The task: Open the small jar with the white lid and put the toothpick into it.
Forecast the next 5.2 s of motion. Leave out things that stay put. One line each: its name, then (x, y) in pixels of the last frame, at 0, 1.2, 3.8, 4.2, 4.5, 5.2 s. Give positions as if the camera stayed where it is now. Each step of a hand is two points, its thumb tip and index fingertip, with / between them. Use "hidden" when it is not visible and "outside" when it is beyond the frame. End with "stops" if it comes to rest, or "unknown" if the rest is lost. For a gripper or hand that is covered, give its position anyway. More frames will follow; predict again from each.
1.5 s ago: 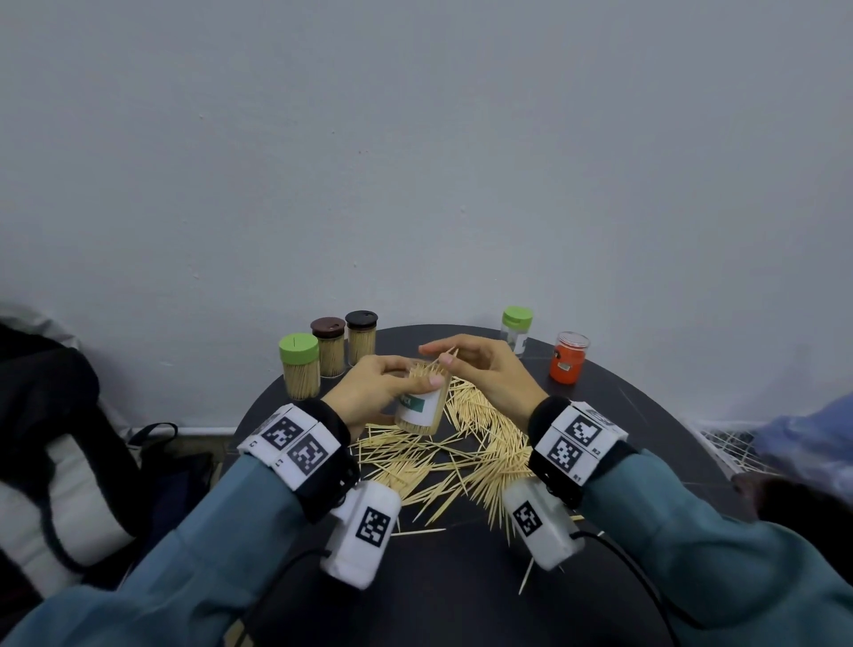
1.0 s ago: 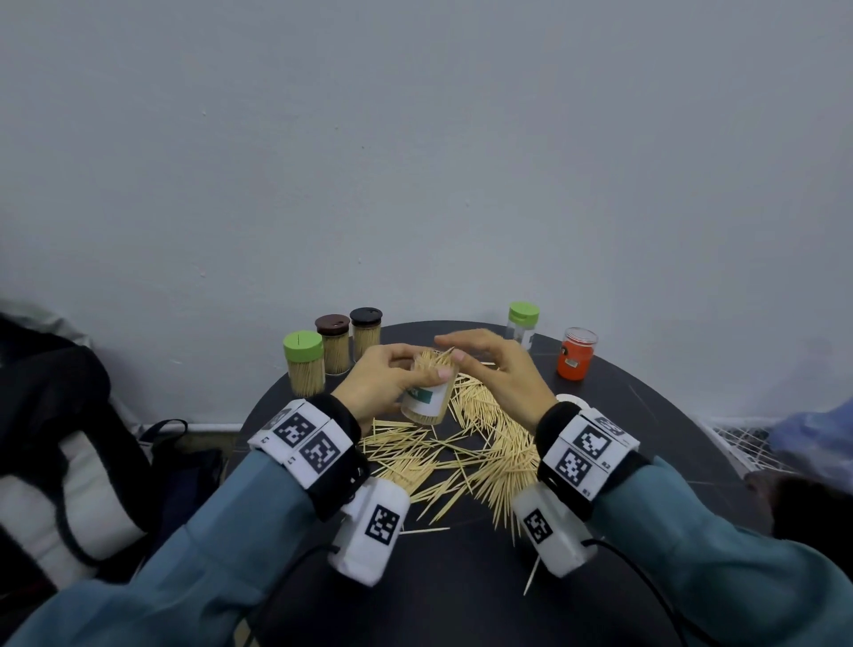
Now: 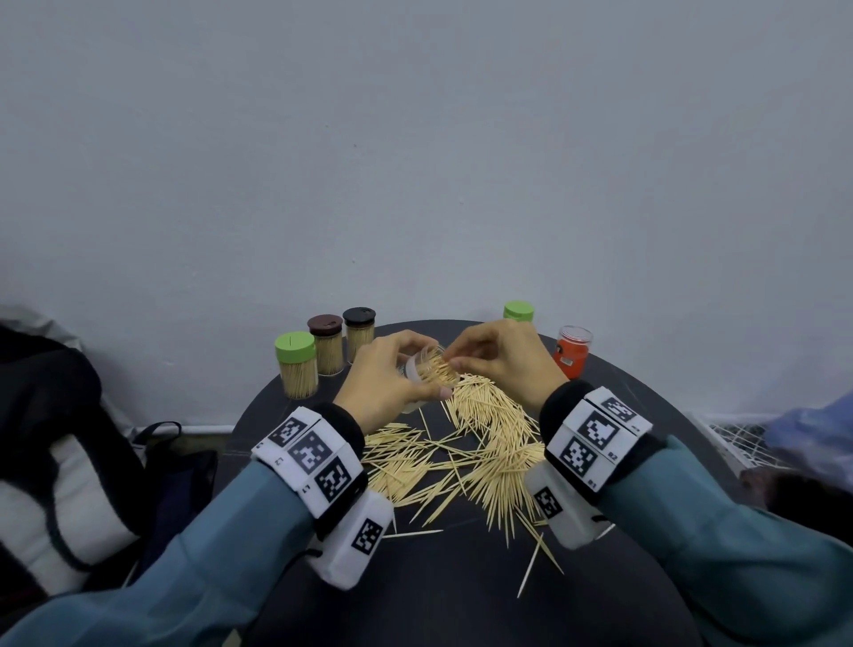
small clear jar with white and teal label: (424, 374) (426, 386) (408, 386) (421, 393) (426, 400) (432, 385)
bunch of toothpicks: hidden hidden (500, 403) (515, 396) (516, 389) (465, 322)
left hand: (454, 390)/(440, 342) (456, 402)/(445, 357) (435, 384)/(421, 347) (448, 394)/(436, 357) (454, 401)/(440, 364) (455, 392)/(429, 363)
right hand: (447, 363)/(439, 358) (435, 359)/(437, 360) (498, 389)/(504, 388) (514, 379)/(509, 380) (518, 379)/(511, 369) (469, 298)/(458, 296)

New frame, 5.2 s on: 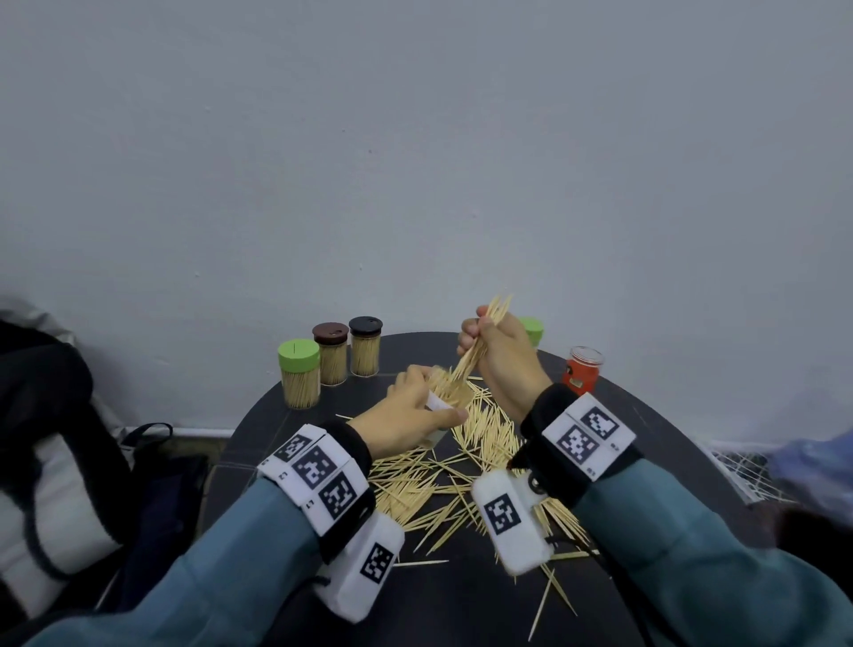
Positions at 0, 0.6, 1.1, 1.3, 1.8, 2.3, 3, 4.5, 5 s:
small clear jar with white and teal label: (441, 403) (439, 405) (456, 412) (451, 411) (447, 404) (435, 388) (437, 388) (421, 373) (427, 373)
bunch of toothpicks: (480, 339) (458, 365) (476, 382) (469, 384) (456, 379) (445, 376) (449, 383) hidden hidden
left hand: (465, 412)/(438, 379) (469, 404)/(448, 372) (488, 418)/(470, 380) (481, 405)/(463, 374) (478, 403)/(460, 376) (465, 411)/(448, 362) (460, 416)/(447, 362) (439, 402)/(424, 351) (443, 400)/(427, 351)
right hand: (484, 314)/(474, 312) (449, 356)/(427, 350) (480, 335)/(446, 347) (470, 346)/(437, 351) (465, 350)/(444, 340) (453, 379)/(453, 372) (461, 380)/(465, 372) (449, 418)/(467, 404) unknown

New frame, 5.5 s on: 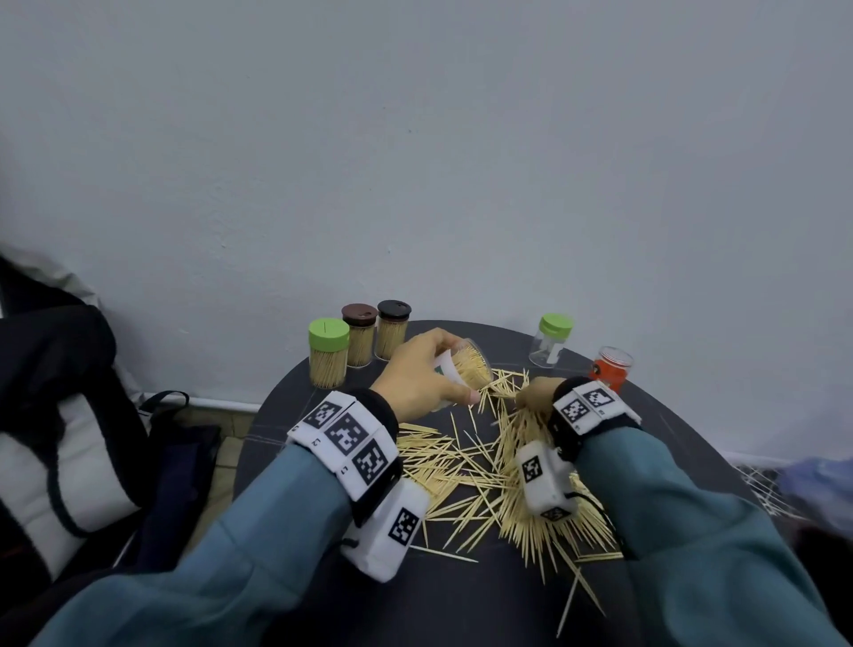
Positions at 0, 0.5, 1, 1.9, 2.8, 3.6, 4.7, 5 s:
small clear jar with white and teal label: (461, 367) (466, 374) (470, 386) (468, 391) (472, 392) (456, 387) (452, 383) (459, 388)
bunch of toothpicks: (522, 416) (545, 409) (547, 333) (516, 328) (495, 360) (476, 358) (463, 355) (474, 363)
left hand: (480, 397)/(465, 344) (483, 401)/(470, 350) (489, 410)/(477, 361) (493, 404)/(478, 359) (498, 400)/(484, 364) (487, 386)/(470, 355) (479, 380)/(467, 356) (488, 388)/(472, 358)
right hand: (518, 398)/(524, 399) (541, 397)/(532, 392) (544, 315)/(540, 313) (514, 309)/(510, 307) (513, 307)/(488, 304) (506, 323)/(468, 326) (487, 337)/(454, 332) (486, 330)/(469, 342)

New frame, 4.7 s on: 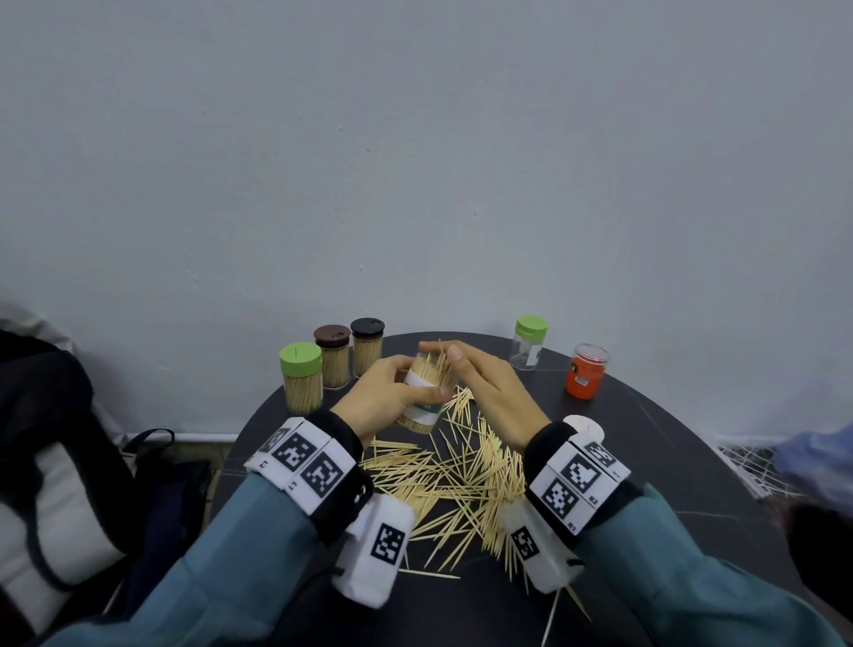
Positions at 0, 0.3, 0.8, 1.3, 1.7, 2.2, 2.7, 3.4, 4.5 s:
small clear jar with white and teal label: (424, 398) (432, 401) (425, 392) (424, 390) (428, 384) (435, 385) (433, 382) (447, 385) (520, 387)
left hand: (449, 392)/(438, 368) (459, 399)/(443, 370) (450, 386)/(432, 362) (454, 389)/(432, 356) (448, 407)/(437, 354) (451, 420)/(453, 362) (454, 410)/(441, 356) (469, 410)/(455, 356) (541, 414)/(523, 356)
right hand: (450, 348)/(421, 346) (450, 342)/(436, 355) (459, 353)/(426, 340) (455, 362)/(426, 335) (453, 368)/(436, 333) (445, 385)/(448, 380) (449, 367)/(453, 368) (509, 442)/(499, 435) (566, 539)/(553, 470)

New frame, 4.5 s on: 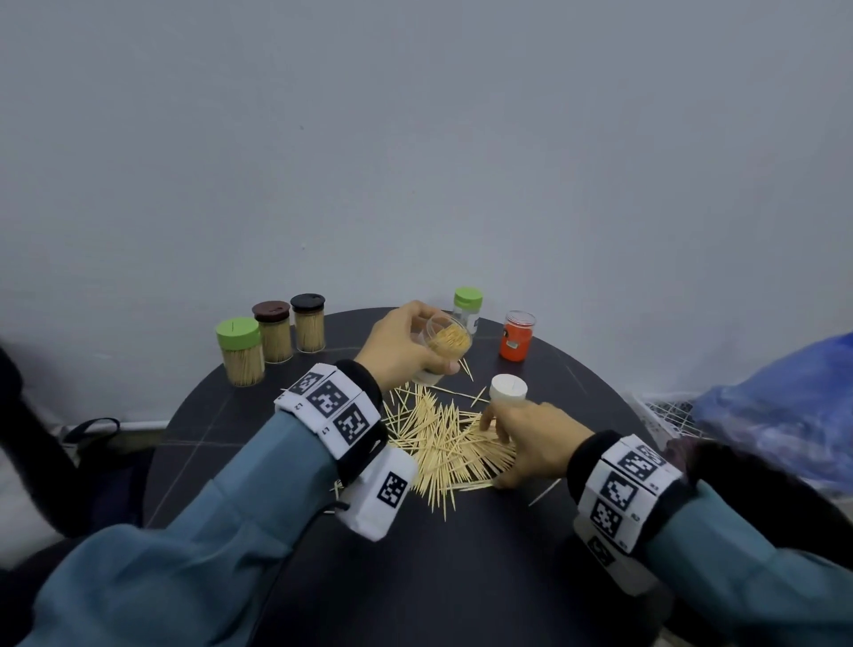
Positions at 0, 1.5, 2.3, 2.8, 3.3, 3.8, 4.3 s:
small clear jar with white and teal label: (441, 345) (426, 347) (432, 364) (431, 363) (427, 365) (426, 365) (420, 359)
bunch of toothpicks: (490, 450) (486, 402) (457, 292) (449, 298) (440, 317) (432, 339) (422, 339)
left hand: (459, 367)/(445, 317) (443, 365)/(432, 322) (461, 373)/(433, 333) (456, 364)/(434, 331) (452, 362)/(438, 318) (451, 364)/(430, 329) (442, 356)/(423, 326)
right hand: (485, 476)/(477, 420) (485, 406)/(482, 401) (467, 249)/(453, 247) (443, 281)/(434, 278) (430, 305)/(423, 288) (430, 305)/(403, 306) (427, 318)/(408, 301)

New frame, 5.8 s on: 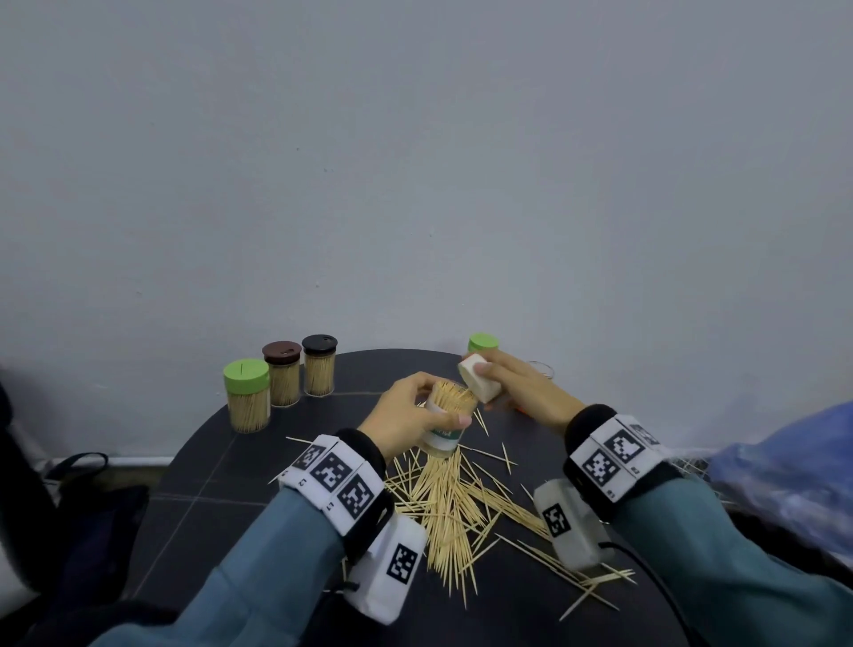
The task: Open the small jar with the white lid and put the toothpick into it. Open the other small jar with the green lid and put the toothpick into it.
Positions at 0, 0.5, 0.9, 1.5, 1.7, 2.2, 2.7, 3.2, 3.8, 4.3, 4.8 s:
small clear jar with white and teal label: (446, 419) (444, 420) (445, 424) (452, 415) (442, 414) (415, 383) (324, 389) (330, 397) (337, 391) stops
white jar lid: (478, 378) (458, 390) (459, 395) (464, 394) (455, 391) (420, 356) (328, 362) (328, 369) stops
small empty clear jar with green lid: (482, 348) (482, 348) (482, 348) (482, 348) (482, 348) (482, 348) (482, 348) (482, 348) (482, 348) (482, 348) (490, 370)
left hand: (470, 417)/(455, 385) (468, 423)/(456, 392) (470, 428)/(460, 396) (471, 429)/(461, 387) (462, 423)/(444, 376) (425, 389)/(407, 341) (340, 389)/(324, 353) (336, 391)/(315, 356) (434, 361)/(430, 334) (489, 374)/(486, 332) (495, 367)/(485, 339)
right hand: (474, 362)/(460, 361) (446, 385)/(434, 366) (449, 395)/(438, 377) (447, 393)/(448, 381) (479, 395)/(468, 418) (519, 464)/(490, 452) (514, 470)/(485, 464) (514, 471)/(485, 470) (507, 474)/(486, 470) stops

